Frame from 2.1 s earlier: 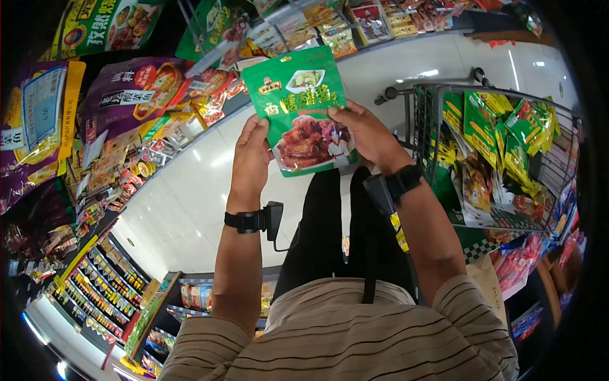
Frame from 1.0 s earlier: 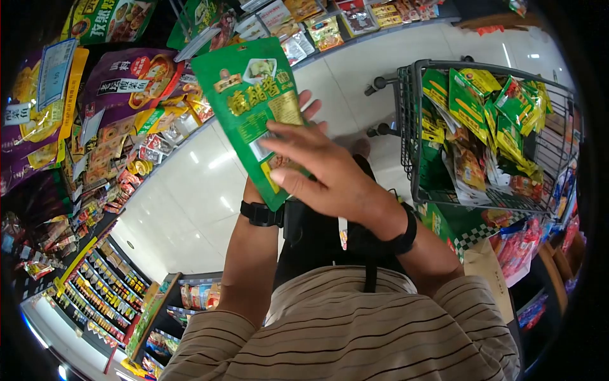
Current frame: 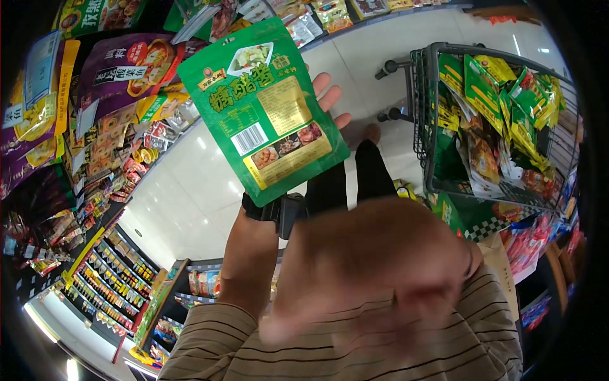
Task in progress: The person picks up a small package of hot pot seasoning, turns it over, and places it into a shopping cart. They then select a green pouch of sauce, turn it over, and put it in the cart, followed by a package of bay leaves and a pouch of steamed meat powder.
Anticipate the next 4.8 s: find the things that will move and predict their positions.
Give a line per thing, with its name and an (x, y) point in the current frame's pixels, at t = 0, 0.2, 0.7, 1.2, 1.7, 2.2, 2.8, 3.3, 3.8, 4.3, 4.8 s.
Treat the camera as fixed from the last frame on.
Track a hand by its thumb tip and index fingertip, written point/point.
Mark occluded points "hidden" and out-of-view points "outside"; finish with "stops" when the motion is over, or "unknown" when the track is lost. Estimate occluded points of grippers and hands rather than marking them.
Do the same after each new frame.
green sweet and sour sauce pouch: (264, 110) (265, 110) (258, 120) (254, 124) (250, 125) (301, 103) (309, 75) (251, 44) (221, 27) (216, 25) (217, 22)
left hand: (254, 97)/(300, 72) (252, 102)/(302, 72) (243, 105)/(291, 77) (238, 112)/(286, 80) (261, 118)/(302, 91) (294, 108)/(314, 98) (269, 95)/(280, 86) (230, 69)/(238, 65) (204, 55)/(212, 48) (198, 51)/(208, 45) (198, 48)/(208, 44)
right hand: (326, 323)/(293, 307) outside/(308, 380) (281, 357)/(259, 339) (278, 265)/(270, 258) (318, 176)/(306, 168) (318, 147)/(319, 114) (338, 101)/(325, 95) (288, 54)/(286, 53) (260, 33)/(261, 34) (254, 23)/(255, 28) (251, 19)/(256, 26)

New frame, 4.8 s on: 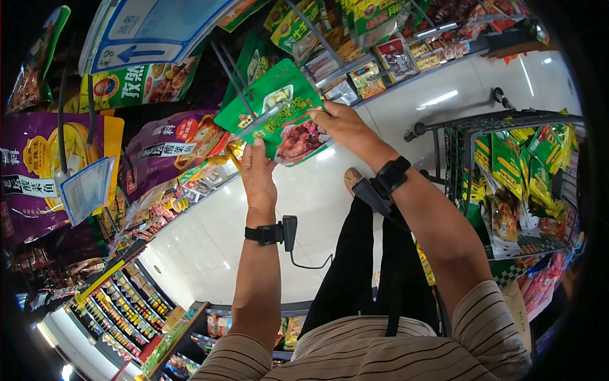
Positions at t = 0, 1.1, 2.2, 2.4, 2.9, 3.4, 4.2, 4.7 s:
green sweet and sour sauce pouch: (278, 113) (254, 64) (245, 64) stops
green sweet and sour sauce pouch: hidden hidden (505, 251) (505, 251) (505, 251) (505, 241) (495, 225) (513, 247)
left hand: (257, 138)/(265, 131) (234, 85)/(231, 76) (429, 217)/(420, 206) (452, 215)/(444, 201) (477, 218)/(475, 208) (476, 224)/(475, 214) (457, 229)/(452, 219) (451, 237)/(446, 228)
right hand: (312, 111)/(313, 115) (352, 181)/(351, 173) (457, 254)/(451, 252) (475, 247)/(469, 244) (481, 208)/(475, 202) (487, 192)/(484, 182) (469, 195)/(467, 186) (487, 195)/(485, 187)

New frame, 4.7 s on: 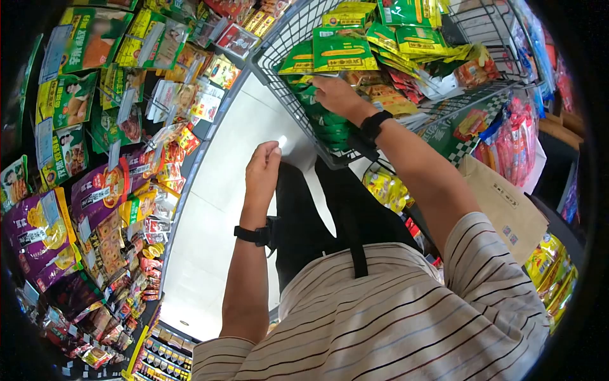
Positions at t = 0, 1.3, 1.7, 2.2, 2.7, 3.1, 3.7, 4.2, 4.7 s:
green sweet and sour sauce pouch: (319, 108) (344, 373) (267, 349) (244, 320) (232, 318) (217, 338) (192, 291) (151, 287) (124, 262)
left hand: (277, 149)/(277, 144) (240, 150)/(252, 125) (219, 160)/(230, 137) (215, 167)/(228, 142) (215, 173)/(228, 152) (211, 197)/(219, 170) (205, 198)/(211, 178) (198, 204)/(200, 174) (176, 196)/(193, 175)
right hand: (318, 90)/(314, 85) (392, 84)/(357, 98) (329, 130)/(307, 126) (319, 124)/(302, 119) (306, 136)/(293, 137) (291, 147)/(279, 148) (268, 149)/(264, 153) (234, 172)/(232, 166) (219, 229)/(208, 221)

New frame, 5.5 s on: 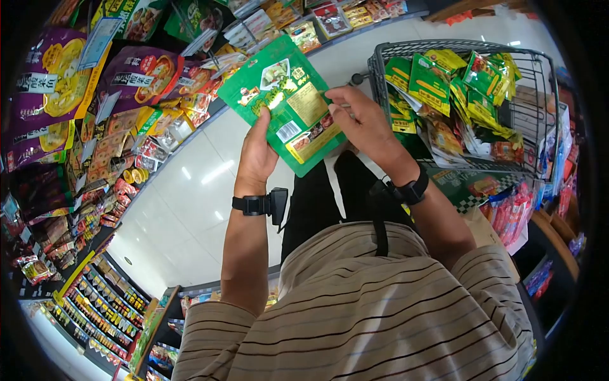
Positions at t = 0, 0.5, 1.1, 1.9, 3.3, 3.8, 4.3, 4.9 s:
green sweet and sour sauce pouch: (286, 105) (280, 96) (279, 95) (278, 97) (291, 104) (291, 110) (289, 111) (271, 102)
left hand: (263, 108)/(281, 102) (257, 99)/(273, 95) (255, 98)/(271, 94) (254, 100)/(271, 98) (254, 106)/(272, 102) (253, 109)/(272, 105) (252, 112)/(270, 107) (265, 112)/(274, 113)
right hand: (335, 110)/(331, 95) (319, 93)/(320, 78) (316, 86)/(313, 89) (319, 87)/(314, 89) (330, 90)/(326, 87) (328, 96)/(325, 92) (326, 98)/(321, 95) (273, 109)/(278, 91)

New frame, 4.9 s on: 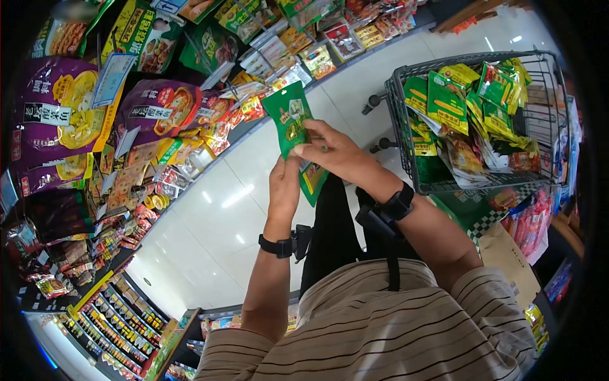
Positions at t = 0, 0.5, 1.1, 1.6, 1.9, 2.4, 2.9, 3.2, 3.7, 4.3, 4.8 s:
green sweet and sour sauce pouch: (298, 138) (285, 141) (292, 149) (288, 143) (287, 130) (284, 120) (245, 89) (229, 77) (224, 73) (226, 74) (223, 69)
left hand: (293, 150)/(301, 148) (259, 148)/(273, 138) (260, 151)/(278, 141) (262, 148)/(278, 139) (294, 147)/(291, 138) (261, 132)/(249, 122) (223, 98)/(227, 93) (212, 93)/(215, 88) (209, 89)/(210, 84) (209, 90)/(210, 85) (206, 84)/(209, 80)
right hand: (301, 147)/(304, 126) (344, 108)/(334, 112) (338, 128)/(330, 131) (330, 129)/(325, 124) (279, 151)/(291, 124) (294, 114)/(294, 131) (255, 78)/(256, 86) (246, 71)/(248, 76) (240, 65)/(240, 72) (239, 65)/(242, 73) (236, 60)/(245, 71)

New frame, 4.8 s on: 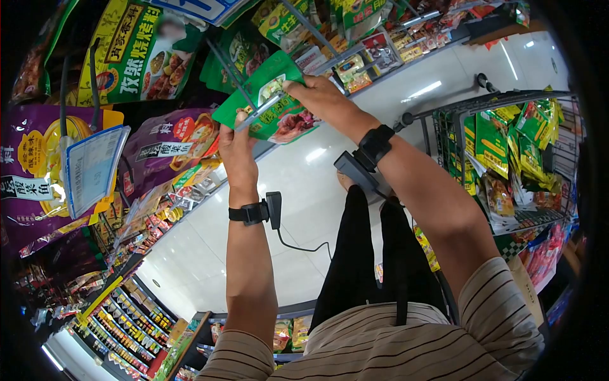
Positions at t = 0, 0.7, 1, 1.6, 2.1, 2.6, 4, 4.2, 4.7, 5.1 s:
green sweet and sour sauce pouch: (268, 100) (246, 69) (255, 66) stops
green and yellow seasoning packet: (492, 144) (492, 144) (492, 144) (492, 144) (492, 144) (492, 144) (492, 144) (498, 141) (493, 146) (525, 194)
left hand: (240, 116)/(243, 109) (225, 95)/(216, 75) (238, 97)/(230, 85) (351, 218)/(344, 208) (382, 242)/(373, 232) (391, 256)/(382, 247) (377, 251)/(370, 245) (376, 252)/(369, 246) (374, 257)/(368, 250) (437, 259)/(424, 232)
right hand: (283, 85)/(291, 99) (326, 125)/(324, 114) (360, 194)/(354, 195) (477, 219)/(470, 216) (466, 224)/(466, 215) (462, 220)/(462, 206) (486, 166)/(482, 154) (493, 167)/(488, 160) (500, 163)/(494, 160) (545, 211)/(538, 205)

